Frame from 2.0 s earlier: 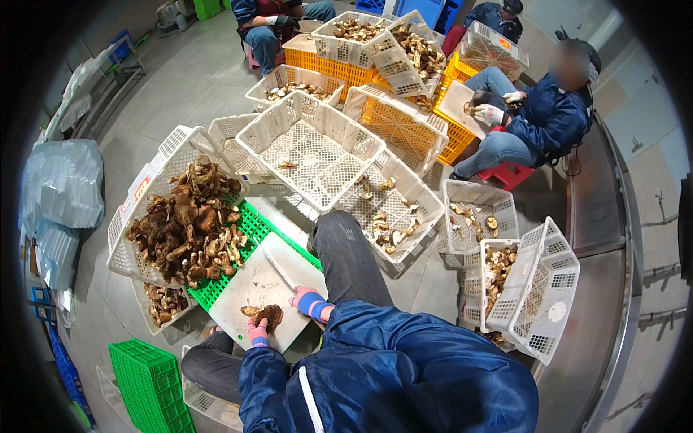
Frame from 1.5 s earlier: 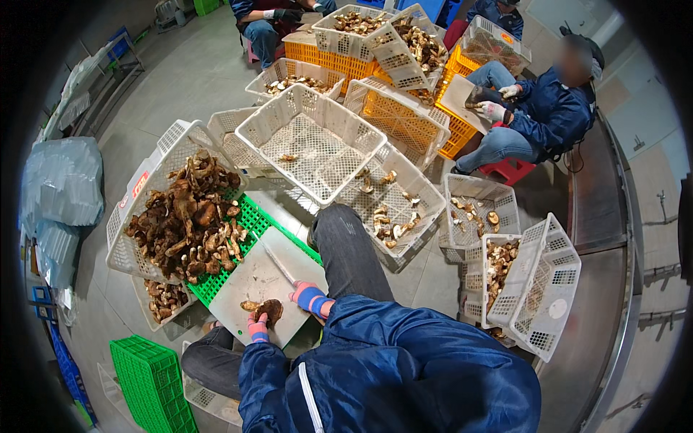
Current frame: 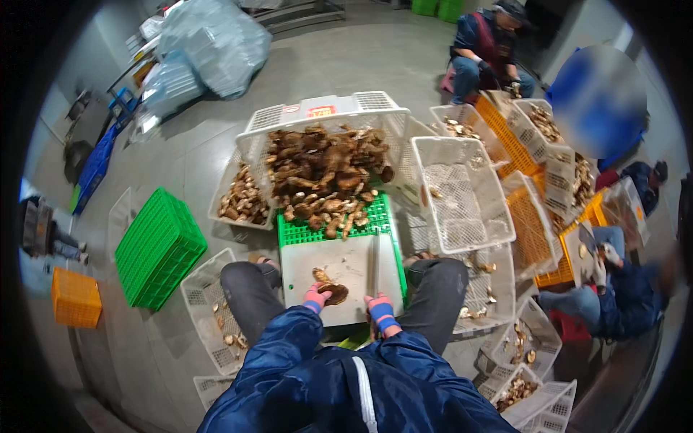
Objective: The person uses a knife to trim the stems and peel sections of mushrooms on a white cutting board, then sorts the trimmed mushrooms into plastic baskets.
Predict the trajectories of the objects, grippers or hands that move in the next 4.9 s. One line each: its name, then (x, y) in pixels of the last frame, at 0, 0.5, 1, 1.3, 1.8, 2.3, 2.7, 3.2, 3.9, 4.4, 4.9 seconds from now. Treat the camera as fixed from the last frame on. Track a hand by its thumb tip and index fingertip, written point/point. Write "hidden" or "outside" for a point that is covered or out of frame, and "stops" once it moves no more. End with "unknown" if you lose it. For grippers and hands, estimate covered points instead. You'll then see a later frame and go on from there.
steel cleaver with wooden handle: (375, 267) (377, 266) (375, 264) (371, 264) (376, 265) (376, 264) (377, 263) (466, 258) (493, 300) (386, 256) (379, 262)
left hand: (330, 288)/(325, 280) (330, 290)/(323, 282) (332, 289)/(325, 280) (325, 288)/(318, 279) (330, 289)/(322, 280) (330, 289)/(322, 280) (330, 288)/(322, 278) (323, 286)/(316, 275) (318, 284)/(311, 274) (318, 287)/(310, 276) (322, 288)/(316, 279)
right hand: (367, 294)/(372, 294) (367, 296)/(376, 289) (367, 295)/(377, 287) (363, 294)/(374, 285) (366, 295)/(379, 288) (366, 295)/(377, 287) (369, 294)/(378, 288) (462, 299)/(459, 318) (484, 322)/(485, 317) (373, 285)/(372, 287) (371, 291)/(377, 285)

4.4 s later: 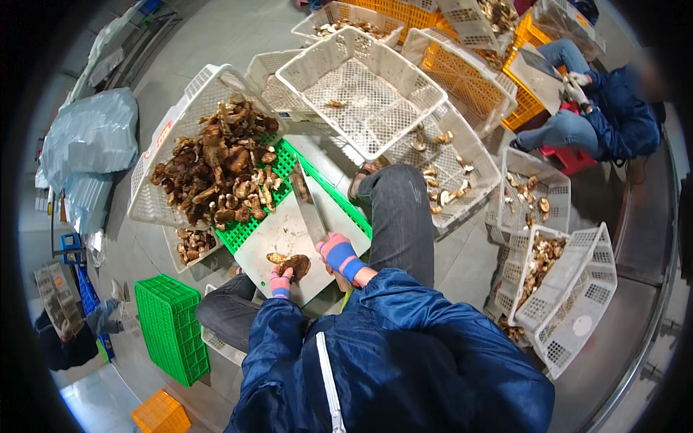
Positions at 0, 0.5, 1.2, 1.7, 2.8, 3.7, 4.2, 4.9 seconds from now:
right hand: (315, 244)/(319, 244) (323, 246)/(329, 234) stops

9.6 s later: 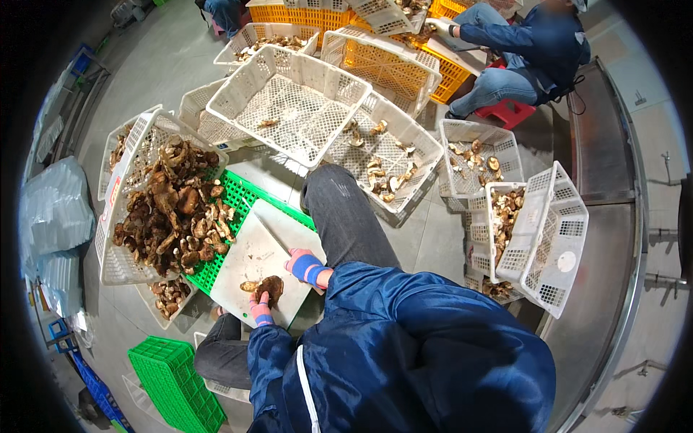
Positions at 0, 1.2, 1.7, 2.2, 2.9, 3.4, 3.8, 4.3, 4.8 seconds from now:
steel cleaver with wooden handle: (273, 234) (273, 234) (272, 234) (271, 235) (273, 234) (270, 233) (253, 250) (266, 245) (270, 240)
left hand: (266, 291)/(256, 289) (267, 291)/(256, 288) (267, 291)/(257, 289) (267, 291)/(257, 288) (267, 291)/(257, 288) (268, 294)/(257, 291) (267, 295)/(258, 293) (262, 295)/(248, 293) (262, 305)/(249, 297)
right hand: (288, 261)/(292, 255) (287, 261)/(291, 254) (287, 262)/(292, 257) (287, 260)/(291, 255) (288, 260)/(292, 254) (286, 262)/(289, 255) (279, 272)/(279, 267) (281, 267)/(284, 260) (281, 266)/(286, 253)

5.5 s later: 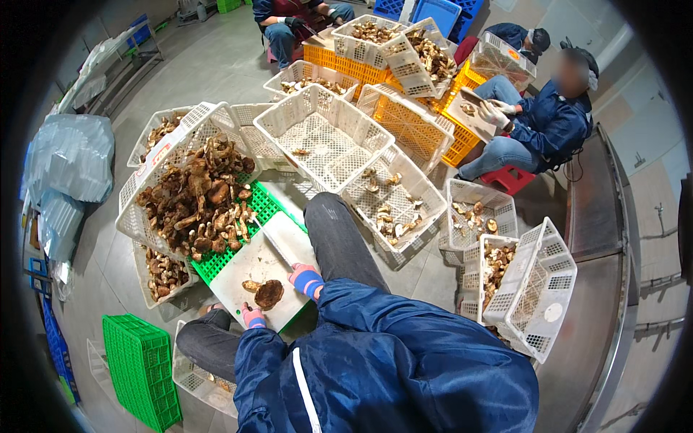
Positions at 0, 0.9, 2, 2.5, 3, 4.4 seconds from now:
steel cleaver with wooden handle: (278, 248) (278, 250) (291, 246) stops
large brown-capped mushroom: (264, 291) (264, 291) (271, 285) (278, 296) (260, 295) (279, 286)
left hand: (257, 308)/(245, 301) (257, 306)/(244, 299) (276, 299)/(267, 288) (275, 298)/(273, 290) (277, 295)/(265, 280) (267, 289)/(277, 288)
right hand: (289, 274)/(293, 266) (291, 276)/(295, 268) (301, 273)/(311, 264) (301, 269)/(307, 268) stops

